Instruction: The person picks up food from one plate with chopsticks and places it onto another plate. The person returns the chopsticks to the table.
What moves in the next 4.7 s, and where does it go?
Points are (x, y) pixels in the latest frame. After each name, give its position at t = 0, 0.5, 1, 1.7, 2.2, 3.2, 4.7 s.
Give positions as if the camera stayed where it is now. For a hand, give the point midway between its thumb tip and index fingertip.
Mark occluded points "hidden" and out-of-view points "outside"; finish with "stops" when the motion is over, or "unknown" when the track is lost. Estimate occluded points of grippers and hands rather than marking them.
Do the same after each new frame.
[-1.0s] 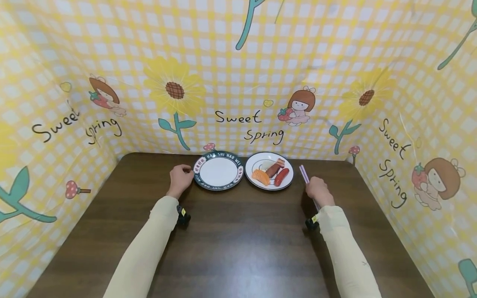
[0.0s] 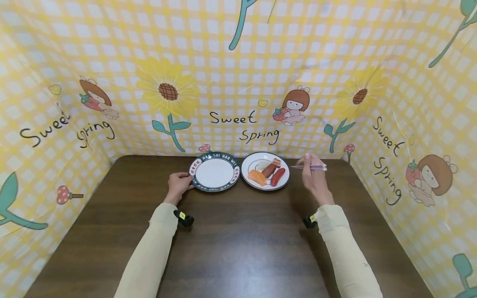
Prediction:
pair of lilac chopsticks: (309, 167) (297, 174) (291, 177) (281, 182) (276, 189) (275, 193) (272, 183)
right hand: (294, 160) (276, 168) (273, 175) (264, 182) (260, 182) (256, 184) (258, 180)

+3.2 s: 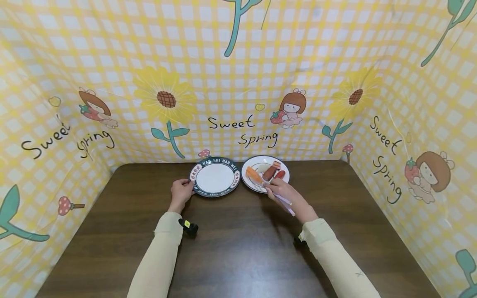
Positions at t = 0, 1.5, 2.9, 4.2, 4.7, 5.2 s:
pair of lilac chopsticks: (276, 195) (273, 185) (276, 179) (273, 184) (269, 185) (264, 186)
orange food piece: (254, 175) (256, 172) (261, 166) (257, 167) (253, 165) (248, 164)
right hand: (257, 188) (258, 183) (260, 176) (255, 174) (251, 174) (244, 173)

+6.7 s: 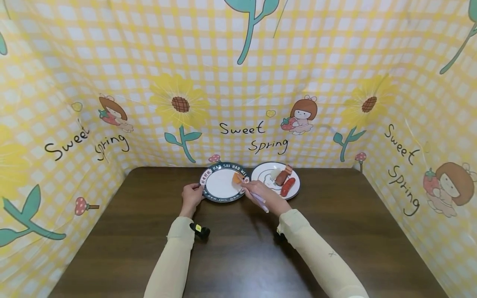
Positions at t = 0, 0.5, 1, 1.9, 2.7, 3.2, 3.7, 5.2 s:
pair of lilac chopsticks: (253, 195) (255, 193) (257, 192) (297, 185) (312, 178) (306, 178) (314, 178) (297, 184)
right hand: (235, 186) (238, 189) (242, 193) (277, 179) (294, 170) (290, 175) (295, 171) (282, 181)

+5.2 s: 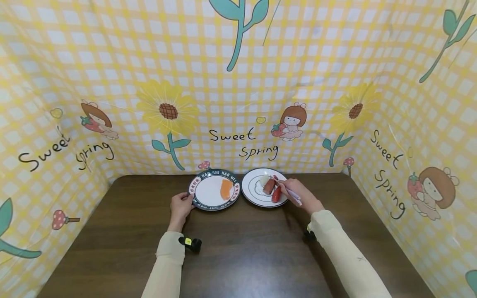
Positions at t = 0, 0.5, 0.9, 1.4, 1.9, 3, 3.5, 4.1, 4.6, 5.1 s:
pair of lilac chopsticks: (288, 190) (289, 191) (287, 194) (280, 195) (270, 196) (249, 206) (241, 210) stops
striped pork belly piece: (276, 180) (278, 178) (272, 176) (264, 175) (253, 176) (227, 189) (219, 195) stops
right hand: (273, 187) (275, 188) (270, 185) (262, 185) (252, 186) (229, 197) (221, 201) (219, 203) stops

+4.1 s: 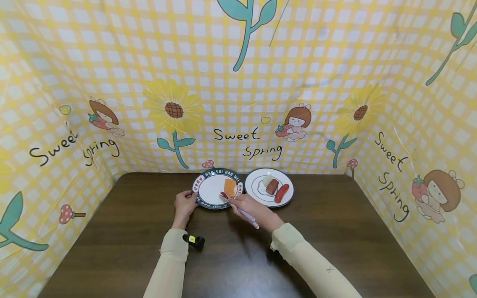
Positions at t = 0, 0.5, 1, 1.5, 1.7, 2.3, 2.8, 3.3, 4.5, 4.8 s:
pair of lilac chopsticks: (241, 211) (240, 211) (241, 209) (247, 207) (251, 204) (271, 198) (291, 194) (291, 193) (286, 192) (284, 195)
right hand: (222, 202) (222, 202) (223, 204) (227, 203) (233, 202) (255, 196) (275, 193) (278, 192) (270, 191) (268, 192)

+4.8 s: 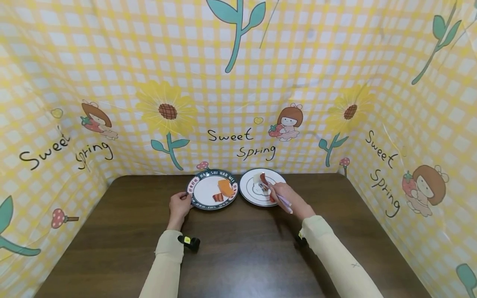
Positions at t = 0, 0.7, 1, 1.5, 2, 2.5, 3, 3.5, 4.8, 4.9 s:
pair of lilac chopsticks: (278, 195) (276, 196) (273, 198) (267, 199) (256, 201) (239, 207) (231, 212) (228, 212) (229, 210) (230, 209)
brown meat piece: (264, 179) (262, 177) (258, 177) (250, 179) (236, 180) (217, 188) (210, 194) stops
right hand: (263, 192) (261, 188) (257, 189) (249, 189) (237, 192) (220, 198) (212, 204) (210, 207) (214, 208) (215, 208)

